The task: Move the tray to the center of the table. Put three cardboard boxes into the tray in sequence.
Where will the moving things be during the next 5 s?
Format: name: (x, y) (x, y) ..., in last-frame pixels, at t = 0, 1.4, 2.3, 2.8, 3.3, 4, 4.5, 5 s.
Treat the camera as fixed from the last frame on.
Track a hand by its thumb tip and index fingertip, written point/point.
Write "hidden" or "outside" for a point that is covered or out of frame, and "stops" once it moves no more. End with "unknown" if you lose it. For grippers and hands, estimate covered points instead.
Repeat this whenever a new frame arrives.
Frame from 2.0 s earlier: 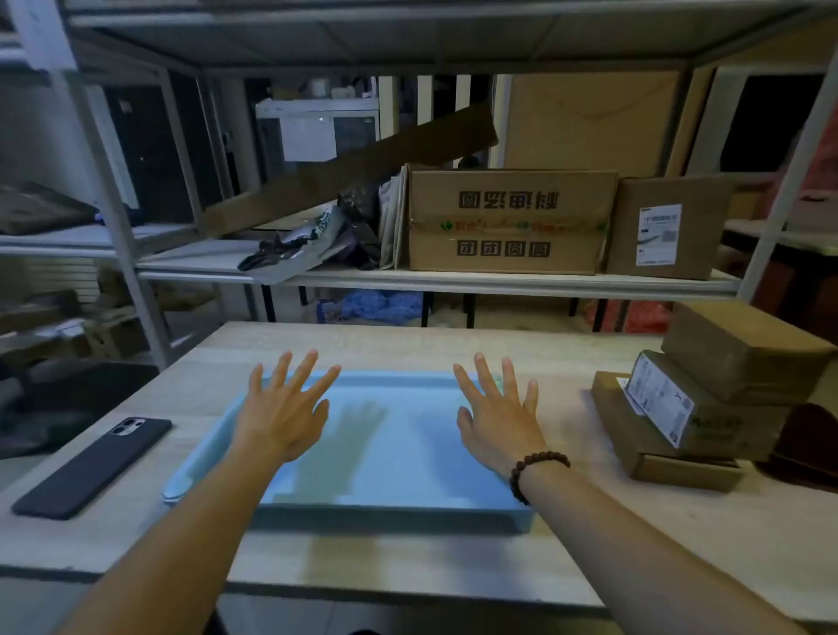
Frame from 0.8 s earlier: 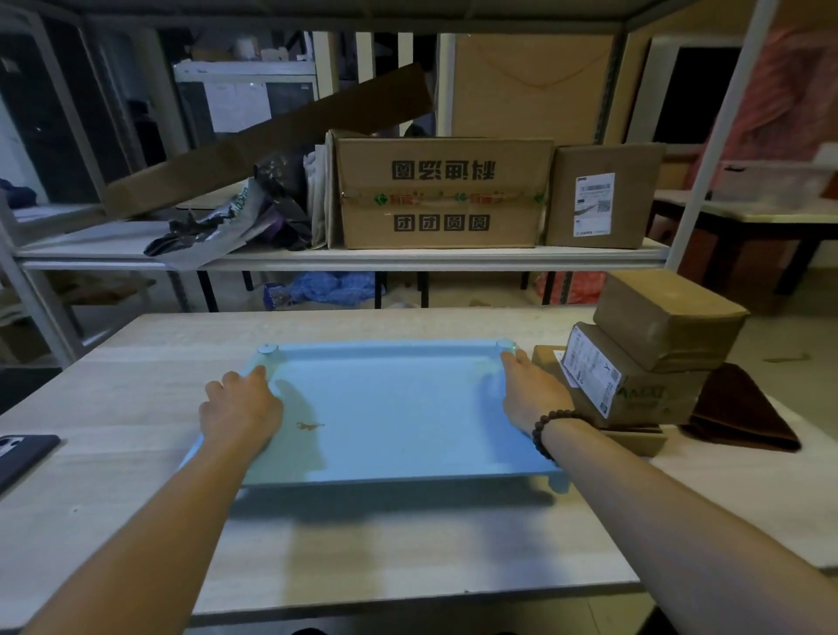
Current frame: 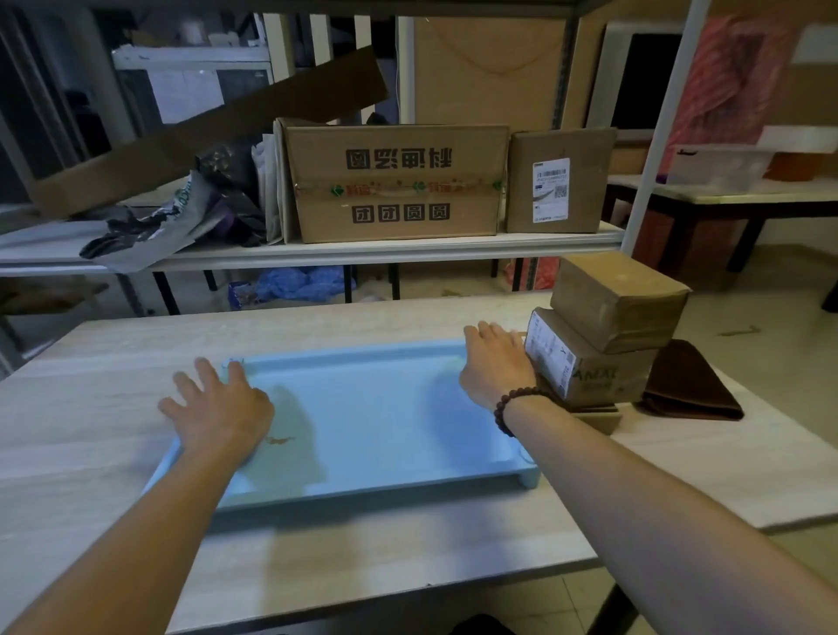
small cardboard box with label marked 1: (618, 300) (452, 243) (345, 300) (307, 308) (334, 326) (314, 319) (328, 332) (320, 347)
left hand: (249, 388)/(231, 365) (460, 251)/(440, 253) (328, 348)/(294, 266) (334, 360)/(283, 292) (301, 370)/(278, 285) (342, 323)/(308, 301) (325, 334)/(314, 310) (298, 328)/(330, 342)
right hand: (478, 361)/(469, 338) (442, 267)/(482, 207) (371, 282)/(378, 293) (375, 299)/(371, 309) (372, 312)/(365, 323) (317, 375)/(357, 296) (366, 329)/(344, 311) (357, 338)/(347, 313)

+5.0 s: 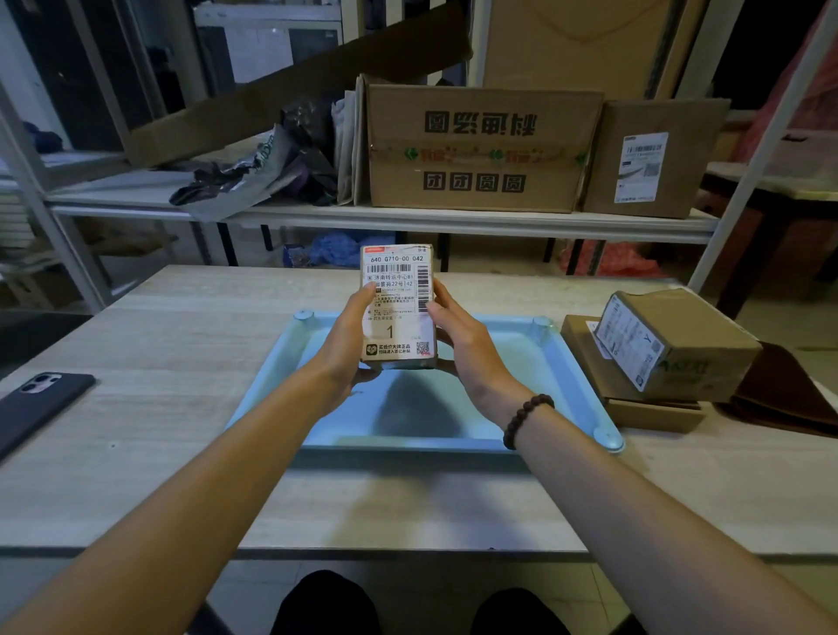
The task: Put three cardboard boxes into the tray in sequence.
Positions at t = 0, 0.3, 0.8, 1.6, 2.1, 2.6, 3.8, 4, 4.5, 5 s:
small cardboard box with label marked 1: (398, 306) (394, 309) (404, 319) (382, 306) (355, 326) (324, 337) (315, 331) stops
taped cardboard box with black lettering and label marked Y: (674, 344) (674, 344) (674, 344) (674, 344) (674, 344) (674, 344) (672, 343) (603, 251) (470, 276) (459, 295)
left hand: (373, 288)/(399, 305) (370, 292)/(397, 307) (377, 301)/(401, 317) (412, 316)/(358, 290) (352, 304)/(347, 299) (344, 321)/(329, 298) (549, 350)/(560, 301) (565, 290)/(525, 265) (484, 291)/(446, 260) (430, 280)/(416, 274)
right hand: (430, 303)/(419, 277) (429, 305)/(415, 281) (431, 307)/(413, 292) (433, 322)/(423, 298) (414, 324)/(414, 319) (405, 377)/(413, 354) (620, 329)/(677, 284) (567, 263)/(625, 206) (474, 260)/(495, 238) (477, 269)/(471, 278)

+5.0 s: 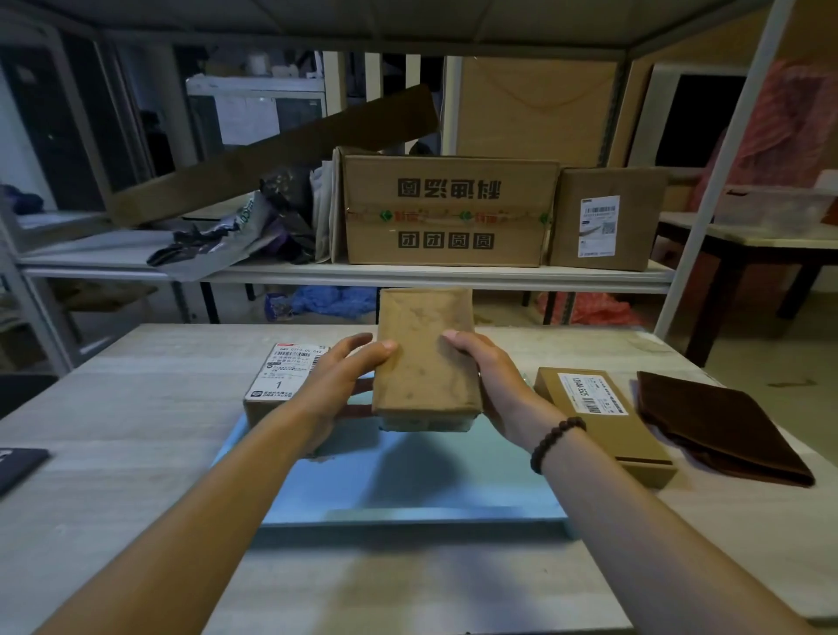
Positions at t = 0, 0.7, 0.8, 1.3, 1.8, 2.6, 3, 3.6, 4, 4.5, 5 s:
taped cardboard box with black lettering and label marked Y: (426, 357) (427, 333) (426, 327) (399, 318) (410, 316) (416, 321) (388, 394) (373, 405) stops
flat cardboard box with 12V4A label: (602, 424) (602, 424) (602, 424) (602, 424) (602, 424) (602, 424) (602, 424) (602, 424) (592, 418) (618, 397) (486, 309)
left hand: (396, 345)/(385, 336) (415, 361)/(367, 303) (397, 330)/(360, 306) (373, 313)/(394, 336) (407, 375)/(371, 297) (367, 345)/(389, 322) (382, 344)/(385, 316) (429, 372)/(443, 340) (471, 417)/(497, 397) (484, 414)/(511, 399) (468, 315)/(448, 294)
right hand: (443, 332)/(439, 338) (410, 358)/(478, 305) (408, 363)/(476, 299) (391, 376)/(467, 302) (464, 315)/(435, 337) (426, 338)/(437, 307) (397, 367)/(381, 378) (417, 356)/(388, 377) (544, 394)/(592, 376) (554, 395)/(607, 369) (454, 346)/(495, 277)

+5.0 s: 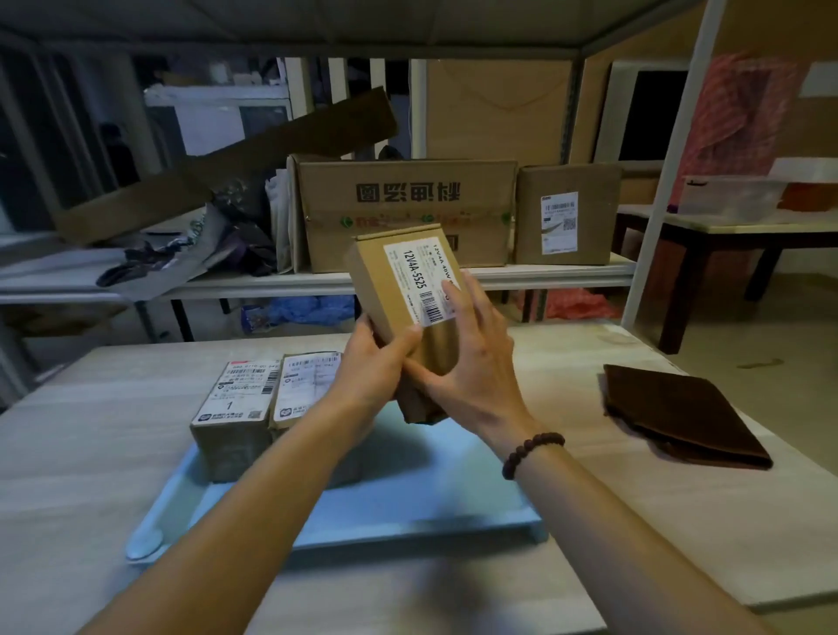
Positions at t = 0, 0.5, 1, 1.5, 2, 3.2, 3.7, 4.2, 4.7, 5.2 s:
flat cardboard box with 12V4A label: (416, 318) (385, 327) (378, 295) (404, 305) (436, 282) (412, 348) (438, 291) (408, 308) (434, 334) (408, 436)
left hand: (414, 322)/(396, 300) (378, 331)/(362, 308) (387, 287)/(388, 273) (386, 309)/(334, 276) (365, 294)/(344, 290) (381, 362)/(371, 311) (361, 317)/(362, 317) (332, 314)/(350, 324) (360, 324)/(346, 309) (378, 355)/(376, 310)
right hand: (399, 355)/(441, 281) (420, 316)/(414, 315) (377, 323)/(395, 282) (443, 308)/(454, 296) (455, 297)/(453, 301) (434, 324)/(414, 335) (458, 294)/(463, 289) (482, 293)/(440, 288) (456, 327)/(448, 334) (429, 398)/(426, 410)

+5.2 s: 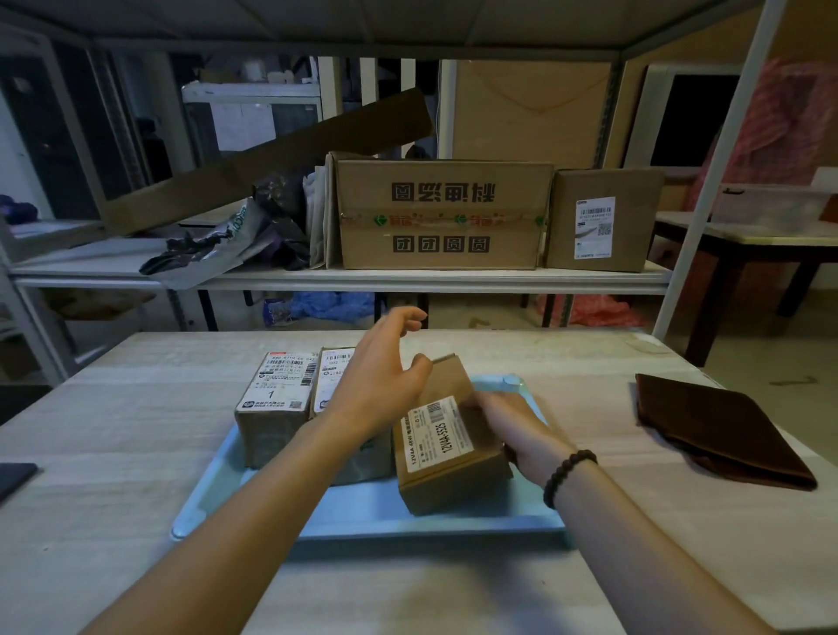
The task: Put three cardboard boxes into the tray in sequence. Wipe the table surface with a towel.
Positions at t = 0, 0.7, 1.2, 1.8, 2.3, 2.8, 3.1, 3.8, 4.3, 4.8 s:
flat cardboard box with 12V4A label: (448, 435) (420, 435) stops
dark brown towel: (719, 431) (719, 431) (719, 431) (711, 423) (594, 402) (627, 403) (619, 400) (626, 418) (628, 414) (680, 423)
left hand: (426, 352)/(424, 308) (482, 378)/(487, 332) (584, 452)/(576, 428) (580, 452)/(572, 429) (583, 453)/(572, 438) (578, 451)/(569, 438) (580, 454)/(569, 443) (582, 450)/(571, 436) stops
right hand: (469, 398)/(466, 410) (485, 395)/(477, 380) (627, 396)/(626, 383) (655, 402)/(675, 394) (540, 405)/(537, 388) (587, 403)/(587, 393) (587, 374)/(578, 378) (577, 408)/(580, 392) (593, 398)/(597, 386) (642, 406)/(645, 410)

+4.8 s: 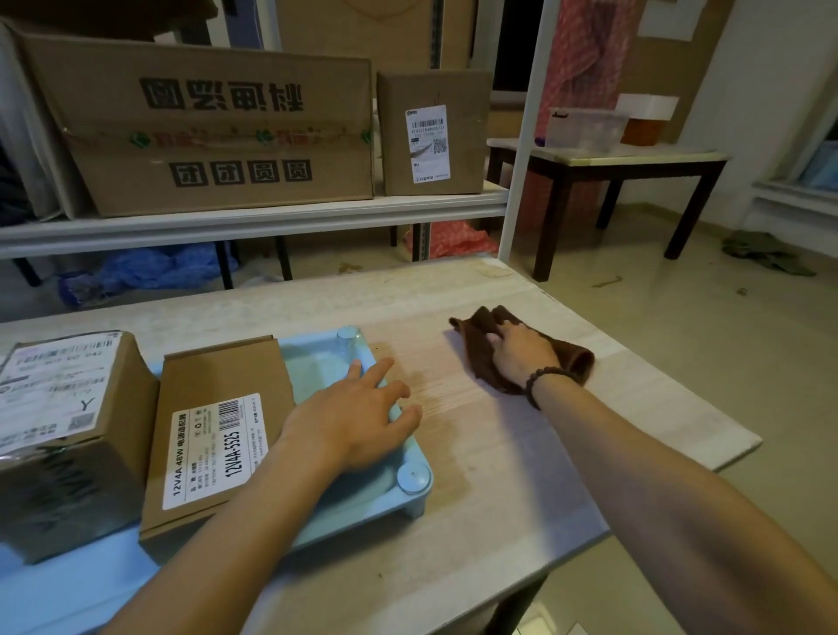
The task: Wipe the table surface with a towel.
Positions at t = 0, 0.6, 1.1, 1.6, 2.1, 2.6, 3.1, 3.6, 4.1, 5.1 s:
dark brown towel: (520, 351) (558, 375) (625, 390) (647, 405) (570, 427) (502, 440) (511, 414) (518, 371) (528, 378) (512, 318)
left hand: (420, 407)/(412, 389) (421, 409)/(412, 393) (419, 408)/(405, 362) (422, 406)/(411, 359) (426, 409)/(411, 361) (424, 408)/(409, 363) (423, 411)/(410, 367) (462, 322)/(454, 324) (520, 307)/(535, 318) (479, 272)/(496, 238)
right hand: (491, 336)/(495, 338) (529, 357)/(530, 364) (599, 367)/(597, 373) (619, 380)/(619, 383) (546, 403)/(540, 389) (473, 401)/(470, 398) (529, 350)/(532, 352) (530, 282)/(533, 283) (569, 279)/(563, 271) (525, 358)/(556, 291)

